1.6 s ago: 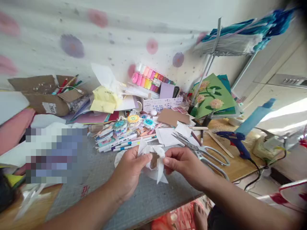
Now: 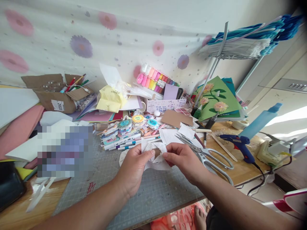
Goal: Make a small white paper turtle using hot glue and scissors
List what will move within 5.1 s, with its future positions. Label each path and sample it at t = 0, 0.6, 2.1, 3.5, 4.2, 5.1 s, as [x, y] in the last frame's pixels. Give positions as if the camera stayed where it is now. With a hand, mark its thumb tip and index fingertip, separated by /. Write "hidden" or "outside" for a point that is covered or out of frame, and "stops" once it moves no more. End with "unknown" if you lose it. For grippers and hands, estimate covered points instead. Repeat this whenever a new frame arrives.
white paper-wrapped cardboard piece: [156, 155] [155, 153] [154, 151] [161, 163] [165, 143] [158, 146]
left hand: [157, 150]/[157, 147] [154, 147]/[157, 143] [153, 148]/[152, 148] [161, 161]/[160, 162] [167, 160]/[167, 154] [156, 150]/[155, 157]
right hand: [162, 154]/[166, 158] [166, 148]/[163, 152] [162, 151]/[166, 160] [166, 156]/[167, 149] [174, 145]/[175, 149] [154, 154]/[158, 145]

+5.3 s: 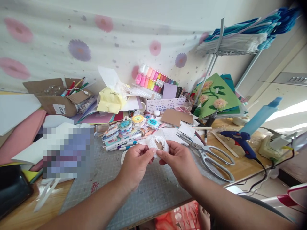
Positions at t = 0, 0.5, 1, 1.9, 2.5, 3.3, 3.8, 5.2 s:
white paper-wrapped cardboard piece: [158, 144] [156, 142] [158, 145] [161, 150] [161, 154] [166, 159] [163, 161] [162, 159]
left hand: [156, 148]/[155, 155] [156, 145]/[155, 150] [157, 146]/[158, 149] [153, 144]/[158, 149] [157, 148]/[155, 155] [163, 152]/[161, 164] [161, 155]/[159, 163] [162, 151]/[162, 160]
right hand: [156, 150]/[155, 147] [163, 152]/[162, 134] [163, 151]/[161, 140] [164, 153]/[166, 156] [165, 158]/[170, 158] [166, 147]/[169, 149] [168, 152]/[163, 153] [163, 153]/[164, 148]

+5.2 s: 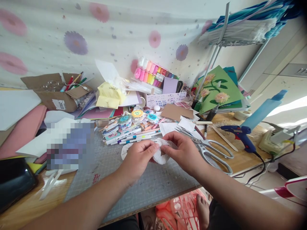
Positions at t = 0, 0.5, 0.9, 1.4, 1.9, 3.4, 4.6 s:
white paper-wrapped cardboard piece: [161, 152] [162, 149] [163, 157] [161, 160] [160, 162] [172, 161] [158, 138]
left hand: [160, 144]/[160, 153] [164, 151]/[161, 151] [161, 146]/[159, 156] [161, 151]/[155, 161] [161, 148]/[160, 158] [169, 160]/[165, 162] [157, 144]/[157, 140]
right hand: [162, 146]/[163, 141] [165, 143]/[164, 141] [162, 147]/[164, 145] [162, 147]/[163, 147] [166, 152]/[158, 152] [169, 148]/[172, 143] [172, 145]/[175, 146]

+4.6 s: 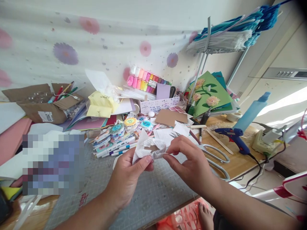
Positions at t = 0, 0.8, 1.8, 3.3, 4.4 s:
white paper-wrapped cardboard piece: [150, 149] [150, 152] [149, 151] [153, 157] [148, 152]
left hand: [150, 155]/[150, 150] [153, 158]/[156, 150] [151, 154]/[152, 147] [153, 162]/[155, 156] [153, 158]/[154, 158]
right hand: [165, 155]/[168, 156] [163, 151]/[165, 157] [169, 159]/[162, 163] [163, 152]/[168, 146] [153, 158]/[160, 148]

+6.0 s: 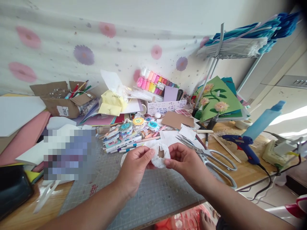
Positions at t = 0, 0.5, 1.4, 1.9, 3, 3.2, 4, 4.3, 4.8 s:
white paper-wrapped cardboard piece: [160, 154] [164, 166] [218, 167] [268, 207] outside outside outside outside [186, 172]
left hand: [157, 150]/[157, 157] [162, 160]/[158, 167] [173, 168]/[170, 182] outside outside/[222, 224] outside/[205, 220] unknown
right hand: [163, 162]/[168, 154] [165, 159]/[164, 144] [223, 154]/[218, 141] [279, 191]/[256, 157] outside/[258, 201] outside/[256, 200] outside/[250, 191] [251, 217]/[234, 180] [257, 146]/[251, 144]

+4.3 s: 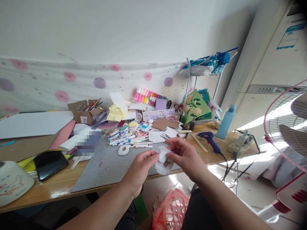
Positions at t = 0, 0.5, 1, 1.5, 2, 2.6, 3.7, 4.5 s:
white paper-wrapped cardboard piece: [164, 162] [152, 147] [143, 144] [142, 142] stops
blue hot glue gun: [207, 137] [207, 135] [214, 130] [172, 142] [169, 145] [171, 146] [168, 148] [172, 148]
left hand: [160, 154]/[163, 158] [150, 140]/[150, 146] [142, 138]/[143, 143] [140, 139]/[140, 143] [141, 139]/[141, 144] [141, 139]/[141, 144] stops
right hand: [166, 154]/[166, 144] [206, 135]/[206, 136] [204, 133]/[207, 134] [160, 143]/[160, 143] [158, 143]/[158, 144] [163, 145]/[161, 145] [161, 147]/[157, 144] [164, 146]/[162, 145]

